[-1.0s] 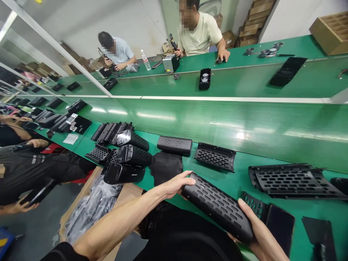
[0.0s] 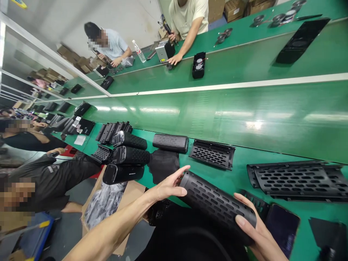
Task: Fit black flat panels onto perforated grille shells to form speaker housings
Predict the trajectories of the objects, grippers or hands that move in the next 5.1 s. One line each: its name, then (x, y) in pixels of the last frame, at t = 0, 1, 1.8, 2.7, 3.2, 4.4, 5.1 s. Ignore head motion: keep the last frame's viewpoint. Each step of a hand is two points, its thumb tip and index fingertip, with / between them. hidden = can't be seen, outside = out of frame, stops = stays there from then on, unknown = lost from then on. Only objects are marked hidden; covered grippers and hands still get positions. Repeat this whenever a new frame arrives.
black perforated speaker housing with panel: (216, 205) (212, 192) (251, 105) (187, 131) stops
black perforated grille shell: (257, 204) (257, 204) (257, 204) (251, 213) (248, 217) (208, 184) (199, 191)
thin black flat panel: (164, 165) (164, 165) (164, 165) (164, 165) (165, 168) (204, 182) (202, 188)
left hand: (187, 193)/(190, 167) (186, 188)/(185, 167) (179, 163)/(181, 162) (183, 191)/(185, 192) (174, 182)/(173, 184) (191, 168)/(191, 164) (187, 171)/(185, 172)
right hand: (240, 210)/(237, 195) (234, 201)/(226, 192) (262, 118)/(267, 119) unknown

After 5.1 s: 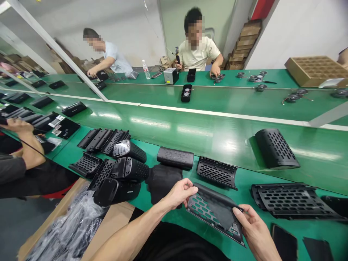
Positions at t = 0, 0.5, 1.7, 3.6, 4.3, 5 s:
black perforated grille shell: (215, 212) (216, 221) (224, 233) (227, 234) (226, 225) (227, 228)
thin black flat panel: (217, 208) (217, 219) (224, 232) (227, 234) (226, 225) (227, 228)
left hand: (198, 189)/(192, 190) (195, 206)/(195, 194) (201, 203)/(200, 199) (197, 201)/(201, 194) stops
right hand: (235, 208)/(238, 209) (237, 213)/(235, 206) (251, 225)/(247, 213) (252, 232)/(251, 213) (256, 233)/(253, 226) (256, 238)/(252, 229)

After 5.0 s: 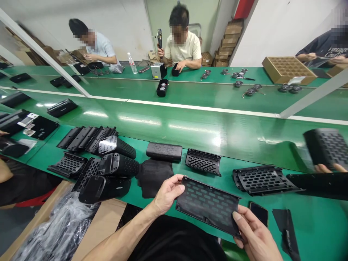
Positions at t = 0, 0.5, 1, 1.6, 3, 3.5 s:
black perforated grille shell: (208, 205) (209, 206) (208, 201) (209, 203) (209, 203) (213, 211)
thin black flat panel: (208, 205) (209, 206) (208, 201) (209, 203) (209, 203) (213, 211)

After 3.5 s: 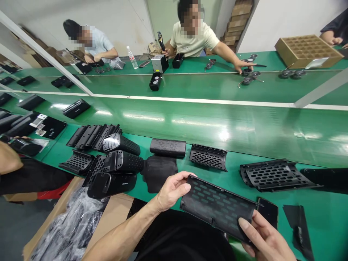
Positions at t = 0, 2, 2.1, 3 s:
black perforated grille shell: (219, 208) (219, 210) (219, 211) (216, 187)
thin black flat panel: (219, 208) (219, 210) (219, 211) (216, 187)
left hand: (190, 187)/(196, 179) (186, 176)/(193, 174) (184, 175)/(192, 173) (206, 191)/(213, 170)

